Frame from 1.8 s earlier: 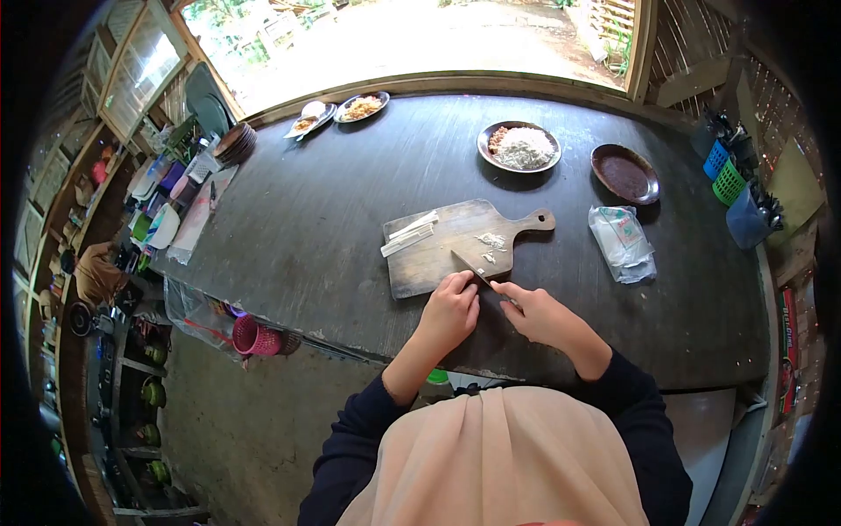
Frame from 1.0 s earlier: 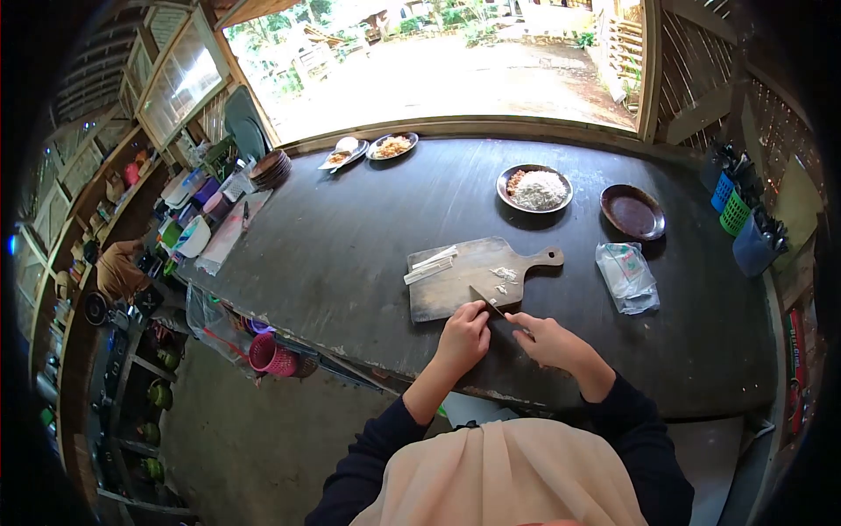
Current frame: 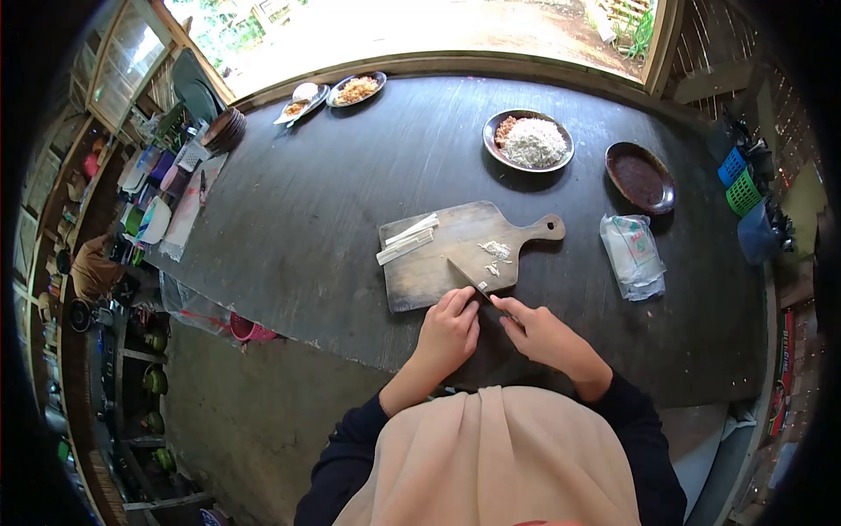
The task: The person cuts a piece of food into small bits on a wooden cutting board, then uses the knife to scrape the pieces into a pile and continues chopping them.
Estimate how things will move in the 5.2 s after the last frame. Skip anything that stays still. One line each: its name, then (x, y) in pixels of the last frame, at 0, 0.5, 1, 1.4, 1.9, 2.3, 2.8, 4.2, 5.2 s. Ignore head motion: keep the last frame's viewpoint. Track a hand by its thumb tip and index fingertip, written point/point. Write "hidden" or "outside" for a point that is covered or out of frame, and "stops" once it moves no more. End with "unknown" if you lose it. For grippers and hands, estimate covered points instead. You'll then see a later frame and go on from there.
kitchen knife: (488, 296) (493, 304) (491, 303) (488, 300) (485, 298) (486, 299) (487, 301) (486, 293) (534, 300)
left hand: (475, 320)/(475, 304) (477, 321)/(477, 303) (476, 319)/(475, 304) (474, 321)/(474, 308) (475, 319)/(475, 307) (475, 320)/(475, 307) (475, 319)/(474, 309) (474, 315)/(476, 300) (454, 259)/(454, 255)
right hand: (505, 325)/(498, 303) (511, 330)/(503, 308) (506, 327)/(497, 306) (503, 325)/(495, 304) (501, 321)/(493, 302) (501, 324)/(493, 305) (502, 325)/(492, 303) (503, 316)/(492, 297) (544, 307)/(528, 298)

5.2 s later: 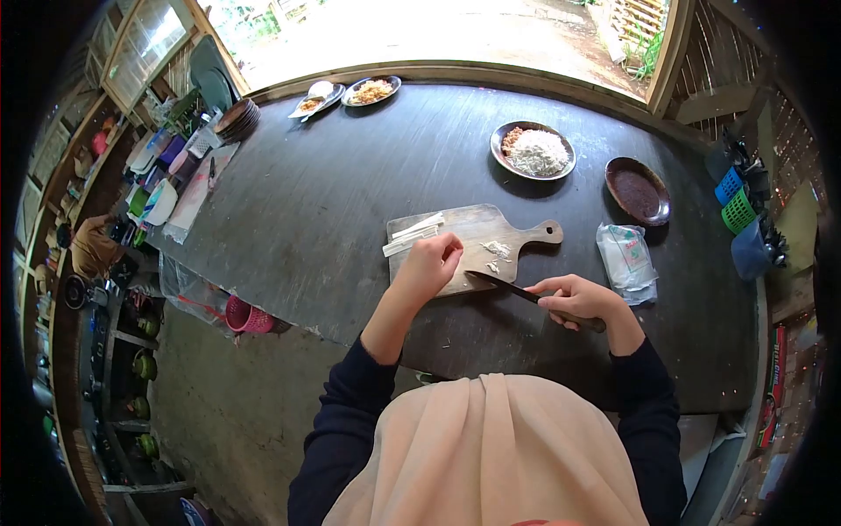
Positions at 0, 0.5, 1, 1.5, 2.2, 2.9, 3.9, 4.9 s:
kitchen knife: (531, 297) (523, 294) (534, 292) (530, 290) (528, 285) (515, 288) (524, 294) (512, 303)
thin white food strip: hidden hidden (427, 239) (430, 240) (476, 261) (479, 274) stops
left hand: (457, 254)/(457, 250) (421, 244)/(422, 237) (424, 245)/(429, 239) (428, 247)/(428, 243) (478, 274)/(479, 270) (473, 287)/(483, 280) stops
right hand: (541, 304)/(525, 296) (535, 301)/(518, 291) (543, 299)/(528, 291) (539, 297)/(525, 289) (535, 290)/(522, 282) (522, 293)/(506, 276) (527, 306)/(511, 282) (533, 330)/(520, 306)

